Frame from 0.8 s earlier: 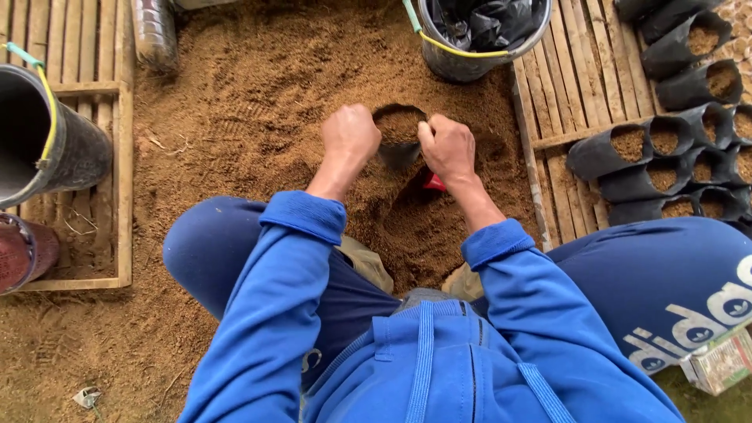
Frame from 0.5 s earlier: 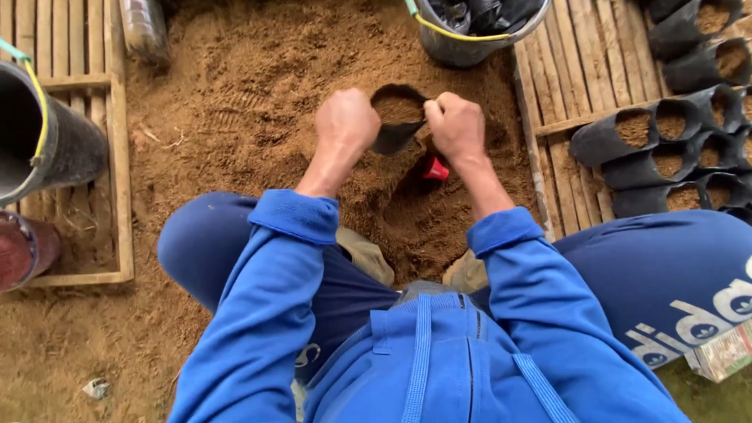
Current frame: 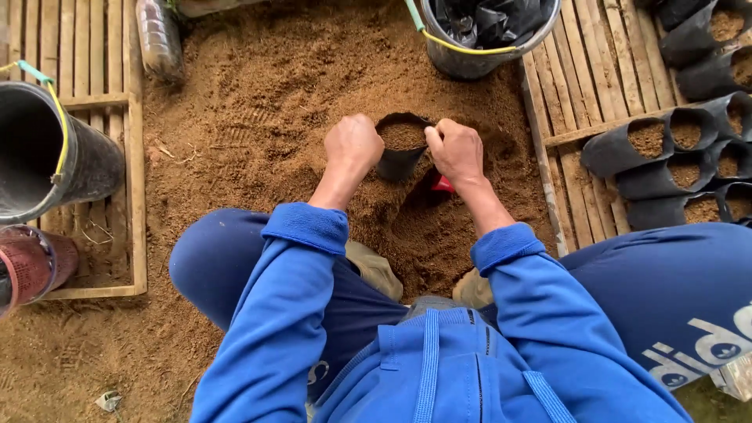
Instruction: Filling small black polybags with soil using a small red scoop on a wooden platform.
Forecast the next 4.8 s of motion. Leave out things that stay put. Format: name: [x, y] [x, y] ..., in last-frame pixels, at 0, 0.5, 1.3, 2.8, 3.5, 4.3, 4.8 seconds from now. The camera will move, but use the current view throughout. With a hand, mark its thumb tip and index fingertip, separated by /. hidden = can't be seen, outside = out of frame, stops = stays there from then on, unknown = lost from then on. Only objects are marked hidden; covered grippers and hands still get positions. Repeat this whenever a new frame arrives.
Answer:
soil-filled black polybag: [401, 146] [399, 144] [655, 36] [639, 188] [650, 183] [633, 182] [633, 182]
left hand: [365, 139]/[363, 144] [378, 136]/[363, 141] [612, 12]/[579, 33] [628, 172]/[610, 181] [637, 186]/[611, 170] unknown
right hand: [425, 129]/[438, 142] [421, 135]/[431, 146] [717, 82]/[702, 84] [593, 199]/[618, 206] [595, 186]/[638, 205] unknown

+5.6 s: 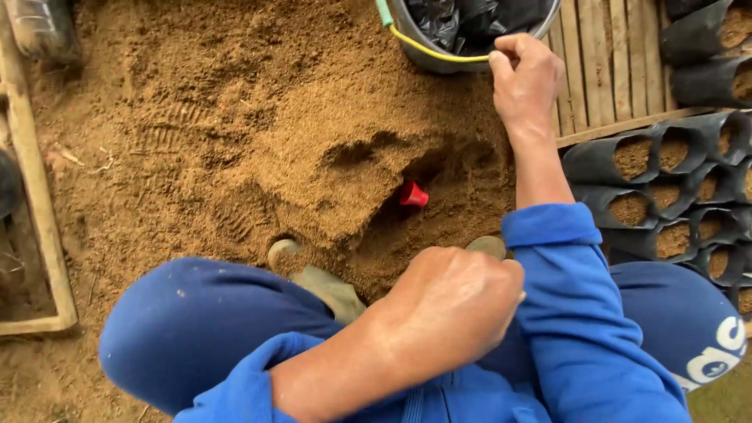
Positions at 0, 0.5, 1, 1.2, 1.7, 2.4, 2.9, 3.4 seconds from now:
empty black polybag: hidden hidden outside outside [374, 121] [394, 173] [395, 207] [390, 204]
left hand: [510, 291]/[491, 294] [499, 239]/[481, 240] [476, 222]/[459, 224] [459, 212]/[447, 201] [373, 152]/[338, 125] [351, 197]/[355, 168] [358, 217]/[357, 197] [338, 198]/[346, 188]
right hand: [497, 50]/[497, 46] outside outside outside [393, 160]/[394, 150] [437, 184]/[436, 170] [420, 191]/[410, 181] [411, 191]/[402, 178]

